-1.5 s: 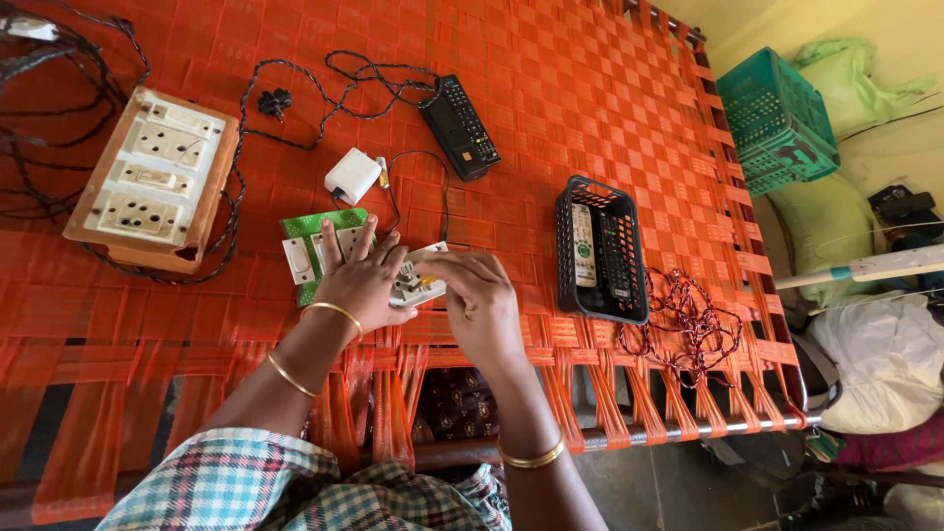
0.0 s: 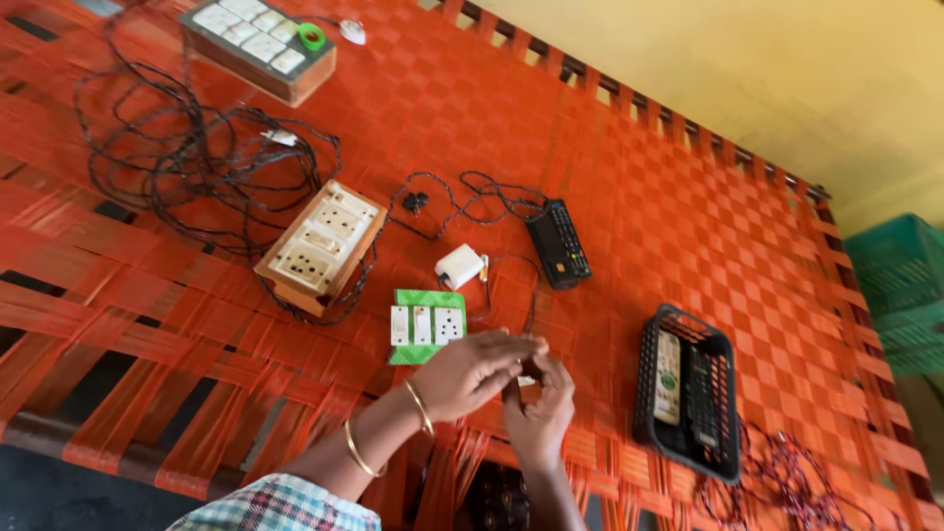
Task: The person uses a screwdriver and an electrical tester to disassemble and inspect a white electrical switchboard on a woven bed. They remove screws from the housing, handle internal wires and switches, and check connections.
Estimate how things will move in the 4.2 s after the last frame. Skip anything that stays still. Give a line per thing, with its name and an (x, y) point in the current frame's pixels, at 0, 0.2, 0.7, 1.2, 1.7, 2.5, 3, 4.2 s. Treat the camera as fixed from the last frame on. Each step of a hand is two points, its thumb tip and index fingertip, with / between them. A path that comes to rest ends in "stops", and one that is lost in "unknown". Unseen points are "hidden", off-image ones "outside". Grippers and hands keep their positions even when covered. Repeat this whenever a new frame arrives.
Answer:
white switch and socket plate: (524, 376) (524, 376) (512, 364) (503, 382) (497, 378) (488, 372) (491, 375) (503, 364)
yellow tester screwdriver: hidden hidden hidden (521, 360) (503, 368) (504, 345) (497, 341) (592, 367)
left hand: (519, 373)/(542, 350) (523, 372)/(543, 351) (525, 380)/(543, 361) (529, 370)/(531, 358) (534, 378)/(506, 363) (510, 347)/(522, 334) (520, 355)/(506, 336) (485, 410)/(481, 342)
right hand: (511, 376)/(543, 355) (513, 376)/(552, 361) (490, 395)/(525, 333) (483, 390)/(500, 354) (487, 385)/(498, 348) (477, 392)/(505, 346) (477, 391)/(510, 351) (575, 348)/(576, 336)

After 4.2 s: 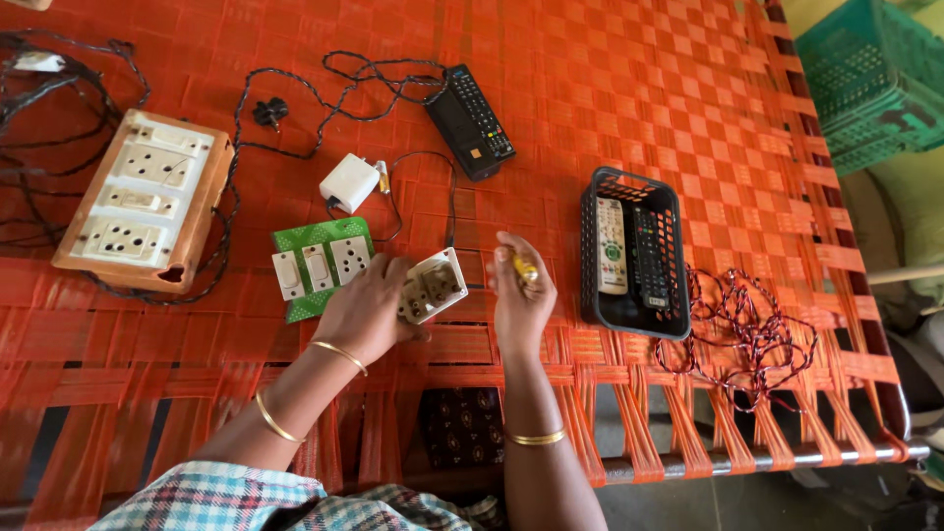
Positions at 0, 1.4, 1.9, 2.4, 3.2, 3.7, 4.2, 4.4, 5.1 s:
white switch and socket plate: (431, 286) (388, 225) (389, 221) (398, 227) (398, 229) (442, 279) (443, 279) (439, 276) (366, 204)
yellow tester screwdriver: (522, 267) (482, 272) (477, 270) (483, 266) (460, 266) (439, 247) (418, 228) (427, 233) (445, 267)
left hand: (423, 337)/(401, 269) (410, 267)/(379, 226) (403, 260)/(378, 233) (408, 266)/(389, 223) (408, 270)/(405, 241) (407, 286)/(413, 229) (416, 303)/(430, 247) (422, 304)/(419, 254) (360, 232)/(374, 218)
right hand: (501, 252)/(500, 238) (459, 266)/(463, 246) (460, 270)/(460, 246) (478, 260)/(476, 239) (440, 272)/(440, 249) (441, 280)/(429, 266) (441, 283)/(438, 259) (438, 282)/(442, 262) (453, 275)/(439, 258)

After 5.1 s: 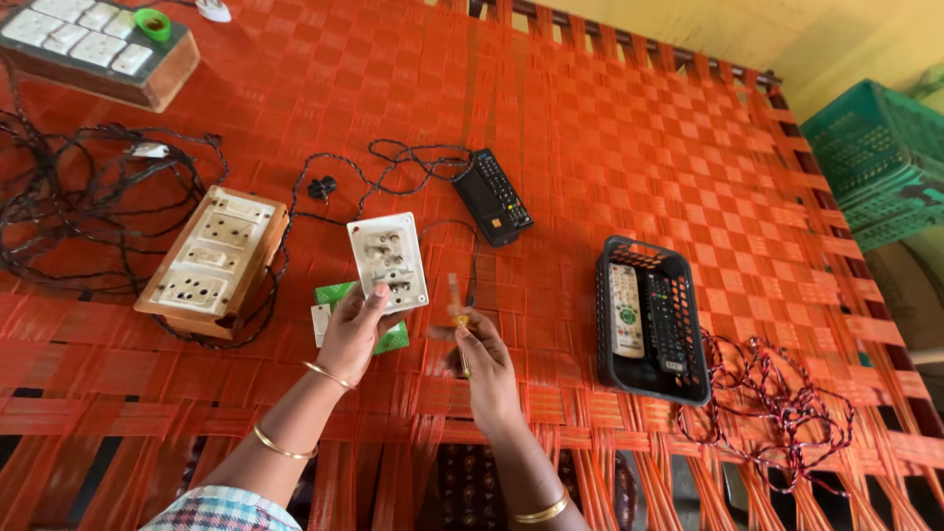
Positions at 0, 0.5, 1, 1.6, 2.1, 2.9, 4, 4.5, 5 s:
white switch and socket plate: (388, 263) (382, 265) (387, 278) (379, 271) (379, 274) (390, 286) (407, 294) stops
yellow tester screwdriver: (459, 322) (451, 350) (433, 337) (425, 332) (441, 346) (441, 350) (435, 332) (425, 322) (438, 335)
left hand: (380, 288)/(395, 275) (393, 294)/(390, 270) (401, 307)/(400, 294) (405, 300)/(402, 282) (402, 303)/(396, 285) (412, 313)/(411, 305) (416, 319)/(416, 301) (410, 318)/(404, 293) (415, 318)/(409, 297)
right hand: (466, 330)/(453, 313) (457, 333)/(437, 326) (444, 338)/(426, 332) (436, 346)/(425, 339) (454, 334)/(429, 333) (450, 335)/(423, 330) (444, 344)/(431, 325) (443, 346)/(430, 315) (446, 340)/(436, 347)

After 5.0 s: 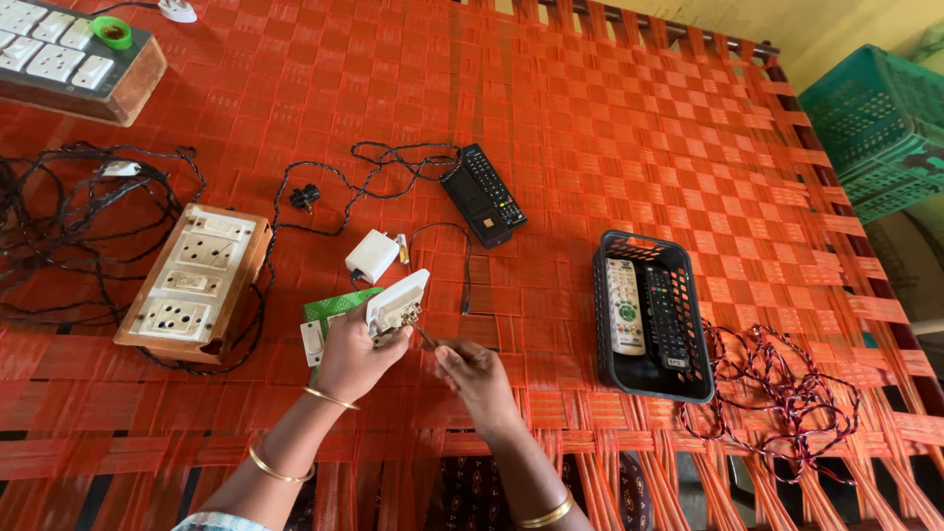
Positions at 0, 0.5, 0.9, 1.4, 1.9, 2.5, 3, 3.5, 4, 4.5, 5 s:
white switch and socket plate: (395, 304) (400, 308) (405, 314) (409, 312) (429, 337) (439, 391) (405, 392) (409, 384) (425, 410) (424, 424) (417, 435)
yellow tester screwdriver: (432, 344) (431, 348) (435, 365) (431, 351) (440, 360) (467, 431) (459, 457) (462, 458) (443, 446) (432, 398) (449, 386)
left hand: (407, 330)/(400, 308) (409, 332)/(404, 305) (412, 340)/(408, 317) (417, 344)/(408, 320) (419, 362)/(425, 322) (440, 425)/(437, 370) (431, 434)/(418, 391) (393, 387)/(407, 369) (415, 393)/(402, 411) (410, 401)/(406, 394) (411, 398)/(420, 366)
right hand: (441, 348)/(431, 356) (424, 360)/(417, 345) (441, 360)/(417, 368) (433, 360)/(423, 355) (438, 394)/(447, 359) (477, 470)/(473, 426) (481, 501)/(478, 463) (475, 470)/(466, 450) (455, 446)/(446, 425) (409, 404)/(423, 383) (431, 402)/(435, 378)

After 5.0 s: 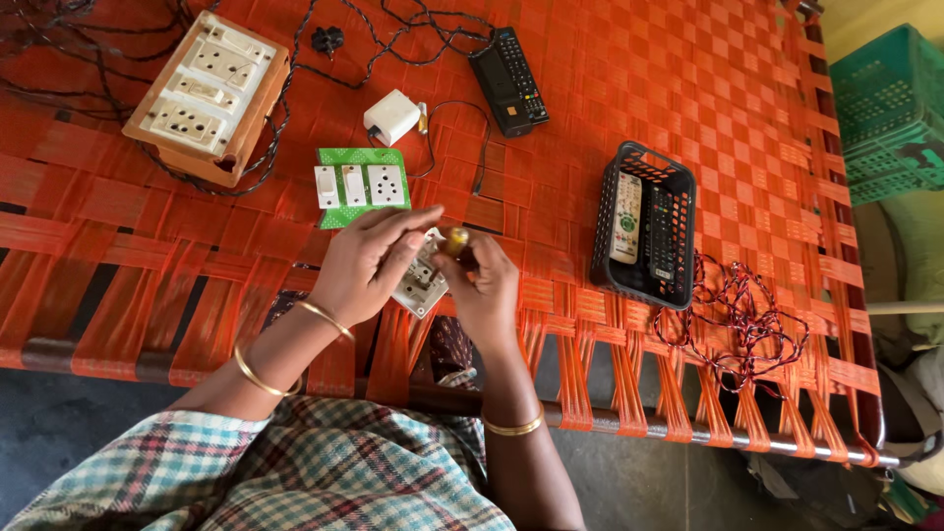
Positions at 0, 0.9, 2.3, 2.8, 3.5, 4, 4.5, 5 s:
yellow tester screwdriver: (456, 243) (449, 254) (467, 263) (446, 262) (440, 245) (451, 255) (453, 249) (457, 250)
left hand: (423, 236)/(437, 208) (468, 267)/(455, 240) (457, 268)/(475, 232) (469, 273)/(466, 235) (455, 254)/(449, 221) (462, 261)/(472, 222) (458, 253)/(460, 224) (453, 247)/(458, 211)
right hand: (434, 255)/(444, 232) (439, 274)/(446, 259) (441, 276)/(439, 266) (433, 277)/(428, 265) (437, 272)/(435, 252) (432, 277)/(428, 265) (434, 276)/(426, 262) (438, 273)/(427, 259)

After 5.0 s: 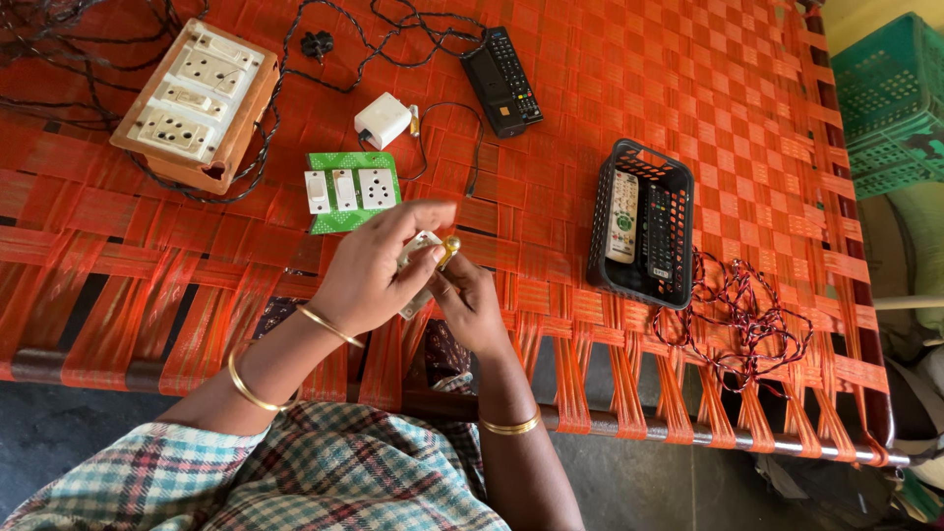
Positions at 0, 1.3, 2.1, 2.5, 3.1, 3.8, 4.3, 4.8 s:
left hand: (440, 246)/(444, 209) (441, 249)/(456, 220) (449, 264)/(456, 235) (452, 269)/(461, 242) (466, 274)/(453, 237) (458, 270)/(433, 246) (453, 258)/(448, 239) (459, 264)/(455, 230)

